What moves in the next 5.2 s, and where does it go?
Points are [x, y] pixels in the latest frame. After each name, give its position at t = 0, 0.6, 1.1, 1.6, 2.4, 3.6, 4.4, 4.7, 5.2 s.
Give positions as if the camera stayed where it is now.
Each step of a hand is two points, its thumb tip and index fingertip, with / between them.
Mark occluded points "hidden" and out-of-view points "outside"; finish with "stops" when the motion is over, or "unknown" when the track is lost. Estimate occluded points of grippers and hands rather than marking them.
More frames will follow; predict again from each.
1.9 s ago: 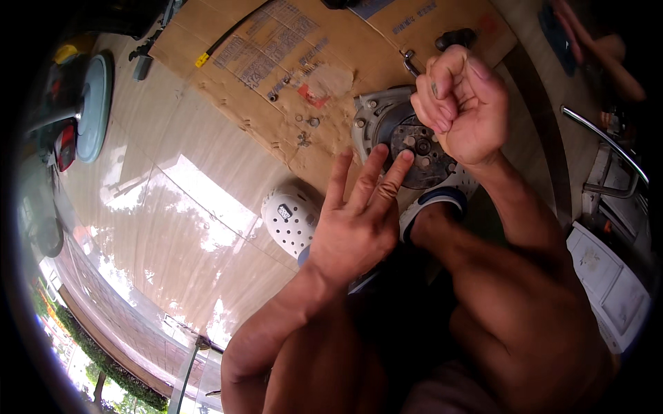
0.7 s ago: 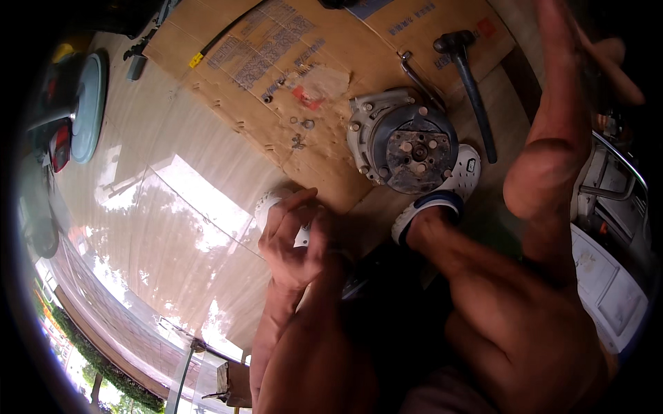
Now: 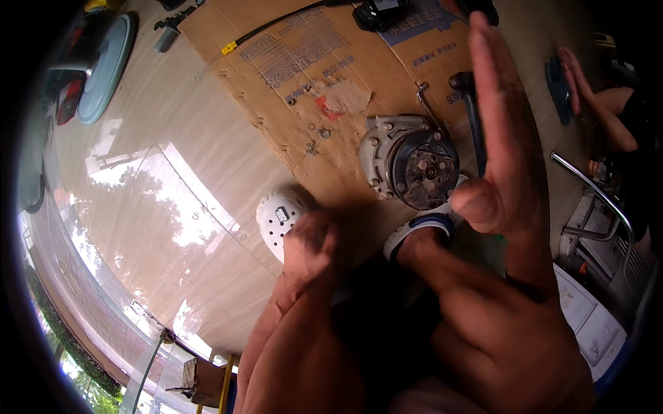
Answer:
round metal clutch plate: [428, 171] [428, 171] [428, 171] [428, 171] [428, 171] [428, 171] [407, 168] [401, 172] [411, 166]
right hand: [407, 202]/[442, 54] [352, 181]/[380, 106] [345, 176]/[365, 107] [421, 134]/[430, 61] [390, 136]/[406, 62] [412, 214]/[415, 126] [418, 209]/[413, 140] [418, 206]/[409, 135] [430, 201]/[427, 134]

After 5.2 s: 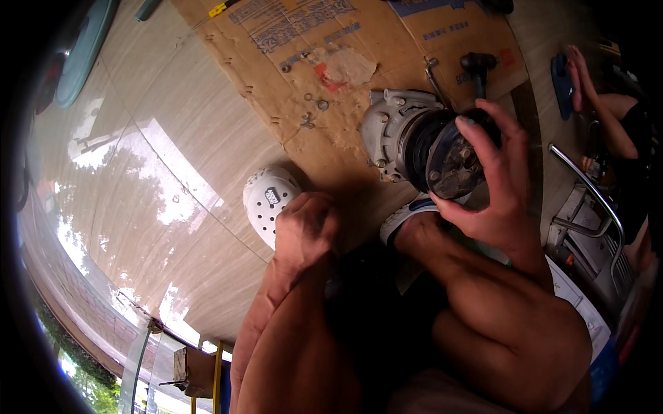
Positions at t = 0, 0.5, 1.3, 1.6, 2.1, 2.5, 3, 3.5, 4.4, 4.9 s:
round metal clutch plate: [463, 155] [514, 148] [501, 165] [499, 170] [502, 167] [512, 171] [510, 174] [507, 175] [494, 170] [488, 166]
left hand: [329, 213]/[328, 207] [326, 214]/[326, 206] [323, 221]/[323, 216] [325, 221]/[326, 215] [320, 214]/[318, 212] stops
right hand: [447, 187]/[461, 115] [490, 188]/[526, 108] [540, 152]/[484, 142] [540, 152]/[478, 144] [542, 149]/[481, 139] [551, 154]/[490, 141] [562, 163]/[486, 139] [563, 177]/[480, 138] [497, 218]/[495, 139] [470, 219]/[495, 143]

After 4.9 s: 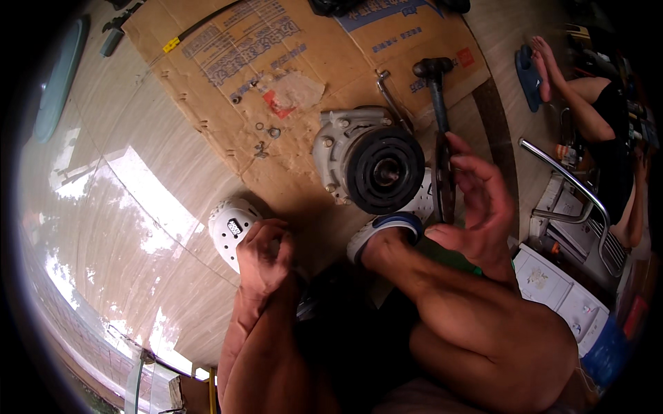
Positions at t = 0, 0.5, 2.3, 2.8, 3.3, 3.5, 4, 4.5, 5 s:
round metal clutch plate: [443, 181] [410, 172] [394, 175] stops
right hand: [430, 236]/[453, 154] [389, 213]/[420, 152] [385, 222]/[400, 133] [392, 214]/[401, 132] [393, 215]/[396, 136] [395, 218]/[394, 136] [395, 218]/[383, 150] stops

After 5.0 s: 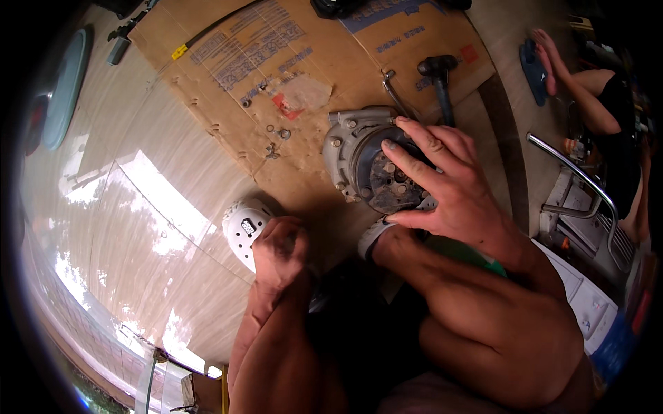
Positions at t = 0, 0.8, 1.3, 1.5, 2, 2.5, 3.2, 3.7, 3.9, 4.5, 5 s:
small thin metal strip: hidden hidden hidden hidden [367, 243] [413, 237] [414, 154] [409, 145] [409, 135] [390, 89] [391, 87]
left hand: [299, 232]/[299, 229] [299, 232]/[299, 228] [300, 230]/[299, 225] [301, 229]/[299, 227] [358, 248]/[354, 239] [403, 244]/[403, 235] [406, 213]/[388, 143] [402, 213]/[379, 117] [398, 208]/[376, 116] [406, 207]/[375, 116] [405, 207]/[377, 118]
right hand: [403, 211]/[389, 148] [402, 215]/[389, 147] [400, 211]/[387, 146] [399, 210]/[384, 146] [403, 224]/[412, 148] [417, 250]/[411, 225] [433, 159]/[430, 153] [425, 148]/[424, 140] [415, 143]/[416, 134] [390, 96]/[390, 95] [394, 93]/[399, 92]

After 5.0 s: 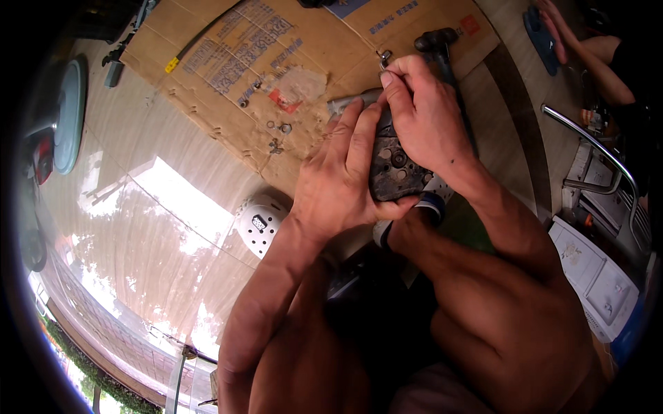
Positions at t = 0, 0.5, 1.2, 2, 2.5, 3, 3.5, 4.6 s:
black ball-peen hammer: [450, 75] [450, 75] [450, 75] [450, 75] [450, 75] [450, 75] [456, 73] [544, 203]
small thin metal strip: [383, 68] hidden hidden hidden [424, 68] [426, 67] hidden hidden
left hand: [411, 193]/[369, 103] [413, 197]/[372, 103] [401, 192]/[362, 106] [400, 193]/[362, 110] [400, 202]/[363, 108] [399, 201]/[360, 108] [398, 200]/[358, 109] [413, 184]/[370, 101]
right hand: [387, 75]/[393, 73] [388, 73]/[394, 72] [380, 77]/[386, 78] [380, 78]/[382, 80] [410, 62]/[409, 67] [421, 67]/[421, 66] [426, 69]/[441, 72] unknown

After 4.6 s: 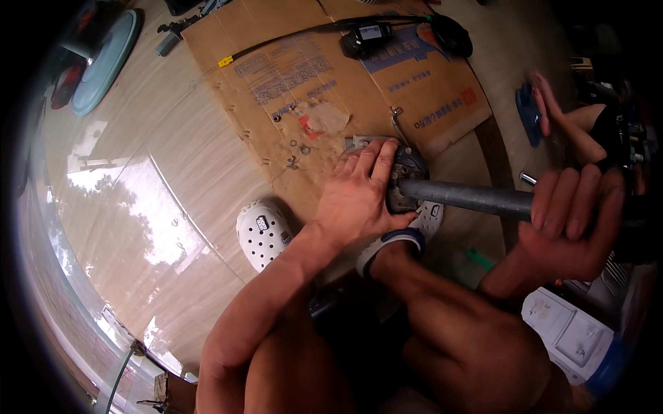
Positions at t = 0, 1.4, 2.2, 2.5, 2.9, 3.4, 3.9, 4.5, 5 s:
black ball-peen hammer: [513, 204] [498, 219] [512, 194] [512, 206] [520, 208] [511, 205] [517, 216] [509, 184] [521, 196]
right hand: [620, 194]/[599, 211] [594, 231]/[575, 239] [600, 193]/[575, 224] [610, 208]/[589, 230] [612, 208]/[588, 234] [602, 198]/[580, 221] [601, 207]/[582, 227] [602, 174]/[581, 202] [608, 189]/[587, 215]

